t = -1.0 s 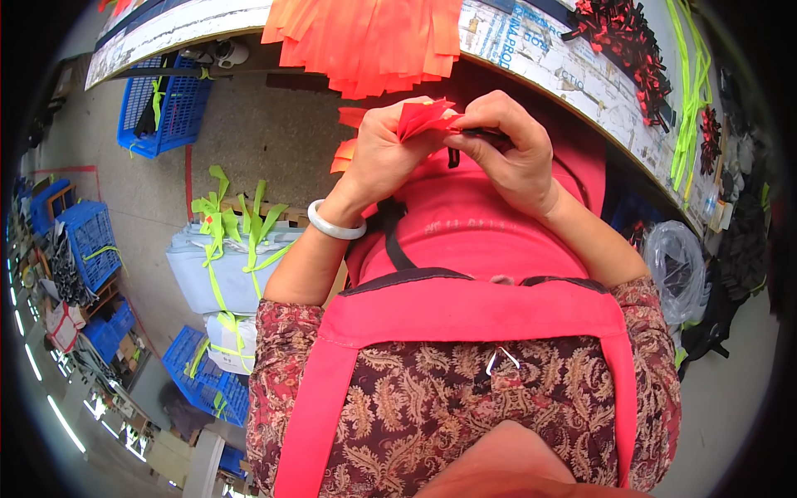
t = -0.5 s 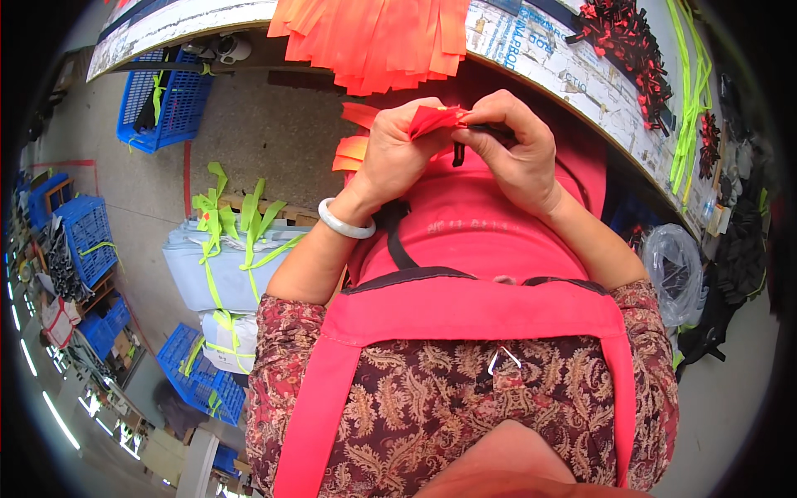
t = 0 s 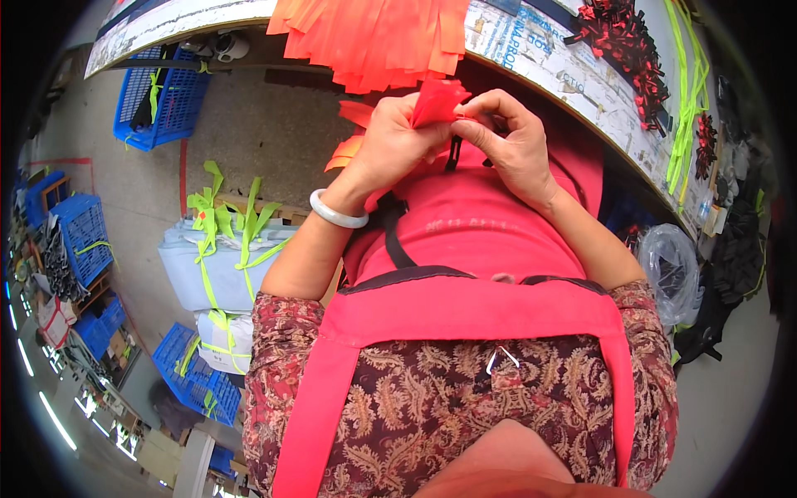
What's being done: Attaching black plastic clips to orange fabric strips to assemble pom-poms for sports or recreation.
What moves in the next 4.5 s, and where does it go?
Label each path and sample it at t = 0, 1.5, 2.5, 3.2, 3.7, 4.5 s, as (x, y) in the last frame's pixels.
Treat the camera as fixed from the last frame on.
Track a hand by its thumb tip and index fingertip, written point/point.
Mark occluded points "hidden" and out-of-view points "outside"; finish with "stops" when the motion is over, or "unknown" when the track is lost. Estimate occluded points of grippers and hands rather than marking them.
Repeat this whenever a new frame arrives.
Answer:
bunch of orange fabric strips: (435, 107) (491, 68) (498, 96) (476, 84) (476, 112) (485, 136)
black plastic clip: hidden hidden hidden (517, 140) (512, 145) (499, 163)
handful of black plastic clips: (497, 124) hidden (564, 140) (564, 143) (558, 147) (551, 155)
left hand: (452, 126)/(460, 119) (517, 83)/(519, 84) (533, 119)/(533, 121) (517, 109)/(517, 108) (511, 133)/(518, 122) (508, 143)/(519, 135)
right hand: (460, 124)/(462, 119) (553, 80)/(542, 93) (534, 134)/(544, 128) (538, 128)/(535, 124) (532, 138)/(539, 130) (513, 152)/(526, 137)

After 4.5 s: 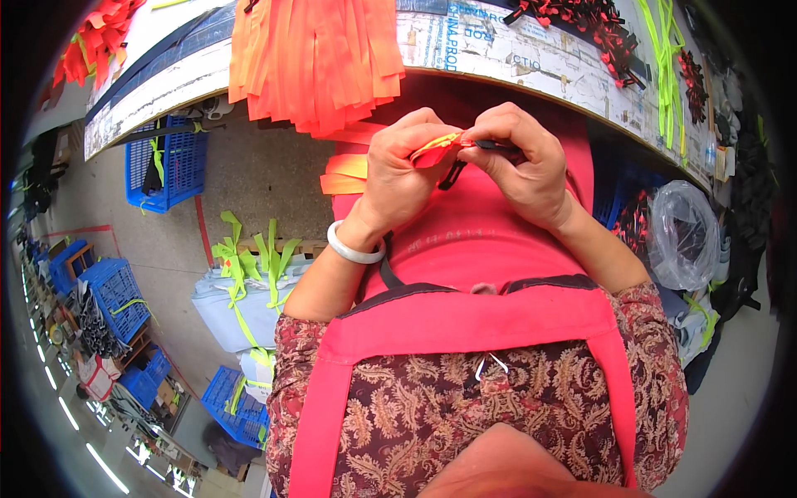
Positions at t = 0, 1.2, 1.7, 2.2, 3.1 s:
bunch of orange fabric strips: (433, 149) (445, 148) (427, 139) (432, 144) (402, 121)
handful of black plastic clips: (503, 149) (502, 141) (499, 139) (502, 137) (505, 174)
left hand: (460, 149)/(468, 138) (455, 154)/(474, 134) (455, 147)/(461, 139) (453, 150)/(456, 140) (439, 129)/(445, 128)
right hand: (465, 157)/(472, 139) (469, 146)/(471, 135) (468, 141)/(466, 132) (471, 145)/(468, 137) (468, 130)/(464, 126)

